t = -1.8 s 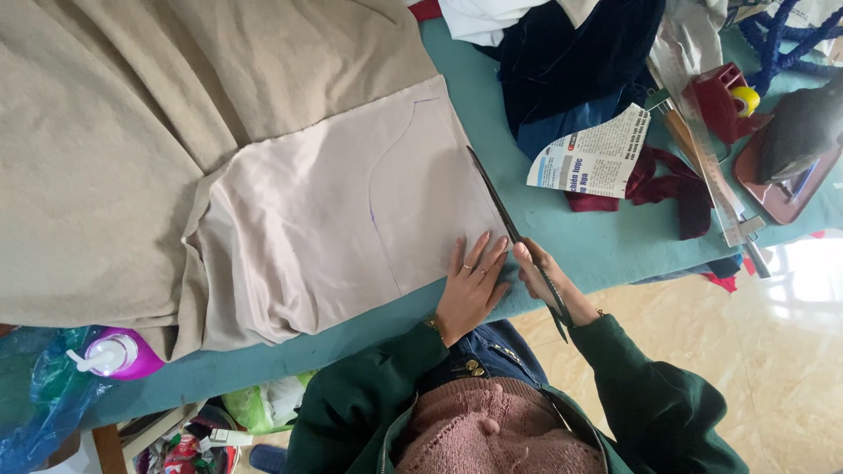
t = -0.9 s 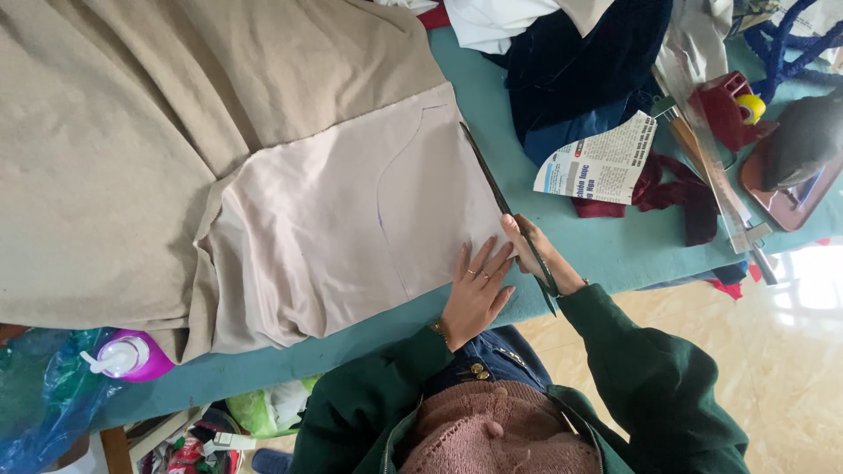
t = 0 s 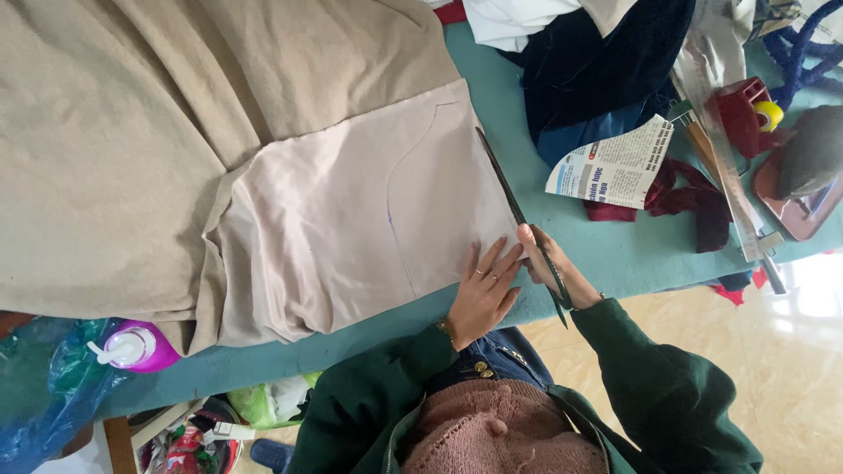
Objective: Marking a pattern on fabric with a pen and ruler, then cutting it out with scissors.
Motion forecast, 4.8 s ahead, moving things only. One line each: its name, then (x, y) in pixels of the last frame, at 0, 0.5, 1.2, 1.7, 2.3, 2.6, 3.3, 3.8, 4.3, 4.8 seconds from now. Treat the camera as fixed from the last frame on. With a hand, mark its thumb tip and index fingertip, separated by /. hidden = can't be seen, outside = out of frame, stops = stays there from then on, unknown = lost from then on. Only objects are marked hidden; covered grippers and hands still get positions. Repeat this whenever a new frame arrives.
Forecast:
large black tailor scissors: (523, 225) (520, 220) (511, 203) (504, 189) (538, 230) (540, 348) (477, 384) (437, 369) (431, 359) (426, 337)
large beige fabric: (211, 145) (211, 145) (211, 145) (211, 145) (211, 145) (211, 145) (211, 145) (176, 197) (189, 180) (190, 176)
left hand: (521, 281)/(524, 257) (522, 284)/(526, 259) (520, 286)/(525, 261) (518, 288)/(524, 262) (511, 294)/(519, 282) (458, 329)/(460, 316) (403, 345)/(402, 319) (380, 326)/(397, 301) (378, 319)/(396, 300) (375, 317)/(396, 300)
right hand: (517, 221)/(511, 242) (515, 223)/(512, 236) (500, 200)/(504, 211) (494, 186)/(500, 205) (540, 247)/(528, 252) (563, 373)/(536, 351) (484, 404)/(462, 383) (440, 393)/(427, 370) (436, 378)/(420, 365) (432, 352)/(415, 353)

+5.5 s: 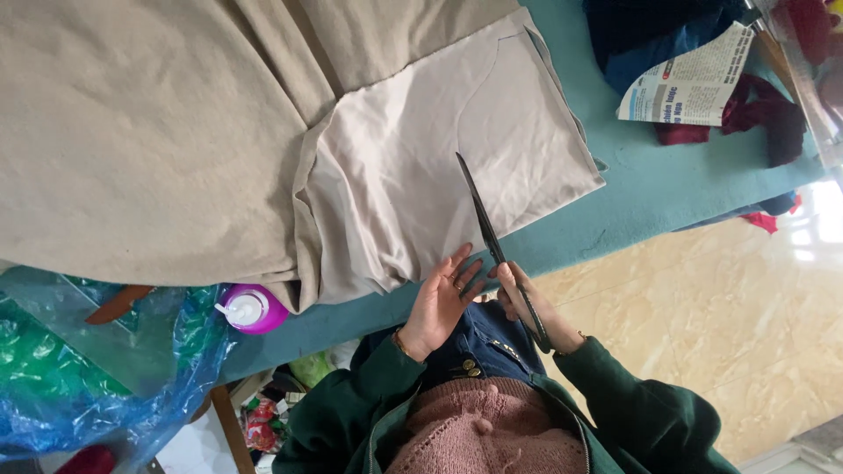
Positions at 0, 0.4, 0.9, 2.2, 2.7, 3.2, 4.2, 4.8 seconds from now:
large black tailor scissors: (498, 255) (496, 255) (481, 237) (432, 201) (422, 170) (419, 158) (437, 139) (451, 130)
large beige fabric: (263, 125) (263, 124) (259, 120) (246, 110) (236, 109) (236, 103) (233, 100) (228, 97)
left hand: (448, 257)/(469, 244) (422, 259)/(446, 246) (389, 257)/(419, 240) (323, 243)/(357, 220) (311, 236)/(347, 214) (301, 229)/(334, 210) (295, 234)/(329, 215) (293, 237)/(327, 218)
right hand: (502, 264)/(490, 278) (498, 261)/(486, 279) (485, 241)/(471, 265) (435, 197)/(409, 221) (422, 170)/(394, 193) (423, 154)/(394, 181) (442, 139)/(414, 166) (458, 128)/(428, 156)

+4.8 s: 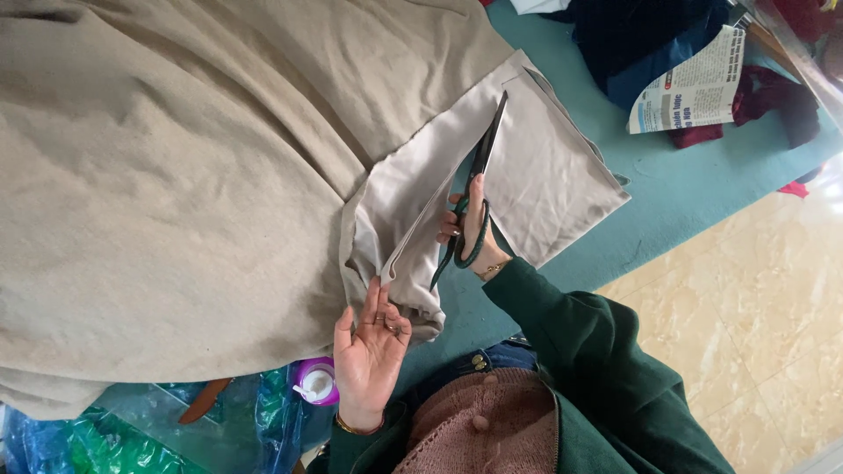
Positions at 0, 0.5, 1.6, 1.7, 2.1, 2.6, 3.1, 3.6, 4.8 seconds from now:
large black tailor scissors: (474, 178) (493, 177) (514, 158) (519, 158) (606, 137) (648, 69) (616, 22) (599, 23) (601, 20)
large beige fabric: (263, 184) (261, 188) (259, 193) (262, 194) (308, 196) (337, 187) stops
left hand: (350, 307)/(375, 282) (351, 310)/(377, 284) (378, 321)/(395, 292) (389, 320)/(401, 290) (466, 288)/(443, 269) (591, 155)/(557, 137) (567, 99)/(525, 74) stops
right hand: (482, 176)/(456, 204) (502, 173)/(480, 206) (521, 151)/(515, 188) (529, 148)/(521, 186) (632, 121)/(618, 164) (666, 46)/(672, 85) (644, 12)/(625, 34) (636, 8)/(606, 19) (620, 15)/(607, 14)

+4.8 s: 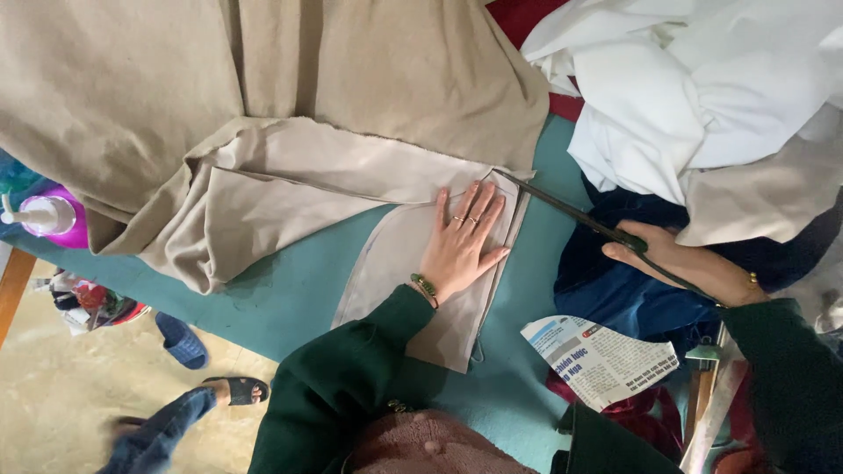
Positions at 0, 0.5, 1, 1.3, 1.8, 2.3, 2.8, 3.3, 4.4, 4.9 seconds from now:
large black tailor scissors: (609, 233) (601, 241) (559, 382) (546, 380) (588, 402) (587, 399) (587, 399) (587, 399) (595, 402) (572, 439)
curved beige fabric piece: (415, 263) (415, 263) (415, 263) (415, 263) (415, 263) (422, 294) (486, 389) outside (391, 352) (383, 336)
newspaper pattern piece: (601, 359) (601, 359) (601, 359) (601, 359) (617, 379) (591, 383) stops
navy velvet cloth: (639, 283) (639, 283) (639, 283) (639, 283) (657, 299) (656, 306) stops
left hand: (510, 250)/(503, 197) (507, 248)/(500, 204) (413, 267)/(399, 230) (384, 271)/(360, 234) (368, 271)/(350, 252) (395, 303)/(390, 300) (444, 436)/(464, 397) (468, 295)/(475, 277) (412, 269)/(419, 270) (389, 247)/(396, 232)
right hand: (607, 247)/(613, 234) (609, 261)/(612, 279) (565, 424)/(543, 404) (518, 399)/(544, 389) (593, 373)/(623, 368) (533, 409)/(585, 403) (512, 438)/(524, 422) outside (582, 396)/(625, 399) outside

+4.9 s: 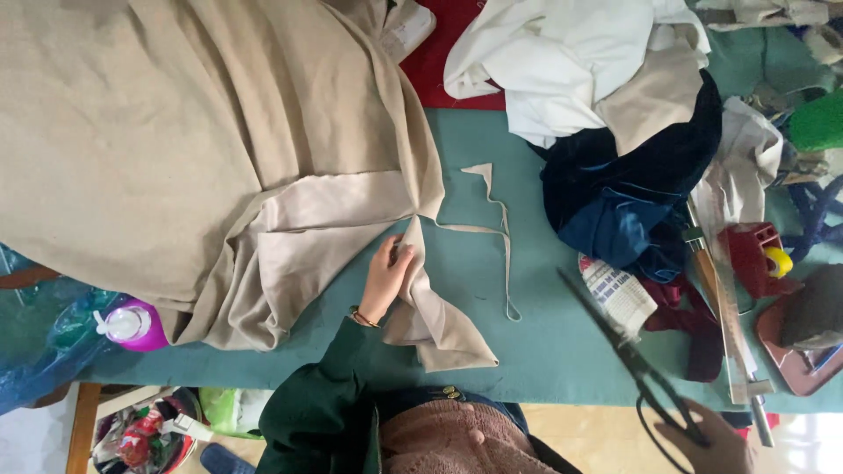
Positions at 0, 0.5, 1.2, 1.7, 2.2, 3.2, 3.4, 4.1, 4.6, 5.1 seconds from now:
large black tailor scissors: (632, 358) (553, 325) (499, 262) (498, 255) (514, 288) (513, 327) (498, 312) (537, 299) (598, 309) (591, 304)
thin beige strip with triangular tip: (487, 184) (487, 184) (487, 184) (487, 184) (487, 184) (487, 184) (487, 184) (487, 184) (491, 184) (497, 277)
thin beige fabric strip: (485, 230) (485, 230) (485, 230) (485, 230) (485, 230) (449, 267) (445, 265) (480, 288) (488, 293) (499, 298)
left hand: (410, 247)/(410, 239) (401, 257)/(410, 230) (405, 266)/(420, 249) (404, 265)/(419, 248) (407, 265)/(420, 250) (426, 225)/(420, 230) (417, 231)/(418, 237) (461, 244)/(458, 241) (501, 222)/(496, 219) (480, 298)/(489, 265)
right hand: (657, 424)/(675, 400) (566, 368)/(529, 324) (507, 270)/(487, 268) (507, 261)/(489, 250) (527, 294)/(509, 313) (528, 348)/(506, 323) (514, 323)/(490, 305) (534, 320)/(533, 290) (573, 328)/(606, 297) (575, 336)/(607, 297)

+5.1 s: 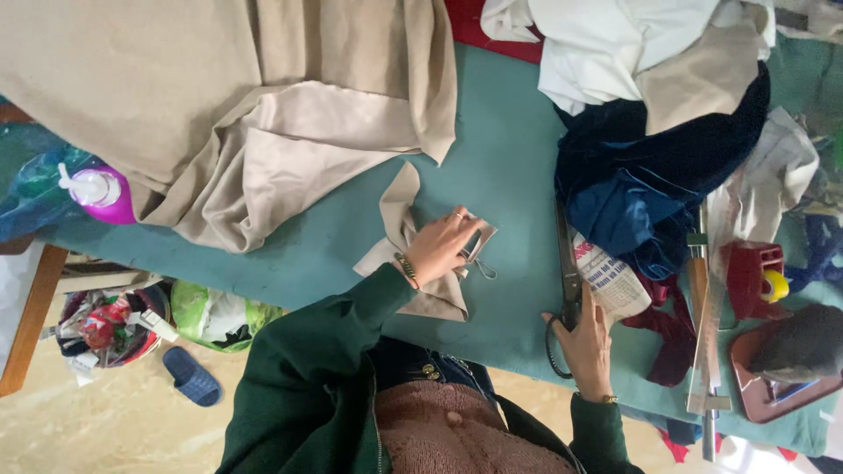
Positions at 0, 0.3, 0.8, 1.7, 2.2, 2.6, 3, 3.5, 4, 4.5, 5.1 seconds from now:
large black tailor scissors: (569, 283) (564, 303) stops
large beige fabric: (224, 79) (224, 79) (224, 79) (224, 79) (224, 79) (214, 69) (220, 71) (124, 10) stops
curved beige fabric piece: (411, 257) (411, 257) (411, 257) (411, 257) (433, 253) (736, 259) (738, 251) stops
thin beige strip with triangular tip: (482, 237) (485, 232) (264, 280) hidden hidden hidden hidden hidden hidden hidden hidden
thin beige fabric strip: (481, 267) (485, 264) (307, 267) hidden hidden hidden hidden hidden hidden hidden hidden
pink pump bottle: (103, 192) (103, 192) (103, 192) (103, 192) (103, 192) (103, 192) (103, 192) (114, 199) (110, 195) (204, 251) (506, 386)
left hand: (460, 258)/(478, 225) (478, 247)/(478, 242) (241, 312)/(246, 300) (138, 375)/(150, 381) (303, 318)/(312, 304) (311, 185)/(292, 154) (282, 160)/(273, 145) (158, 199)/(88, 195) (157, 198)/(89, 185) (251, 277)/(186, 213) (488, 410)/(506, 344)
right hand: (545, 314)/(587, 283) (548, 323)/(585, 289) (534, 300)/(560, 269) (430, 344)/(450, 309) (452, 293)/(462, 281) (739, 308)/(767, 306) (547, 233)/(553, 222) (405, 238)/(403, 226) (384, 227)/(385, 213) (291, 295)/(321, 250) (469, 393)/(518, 353)

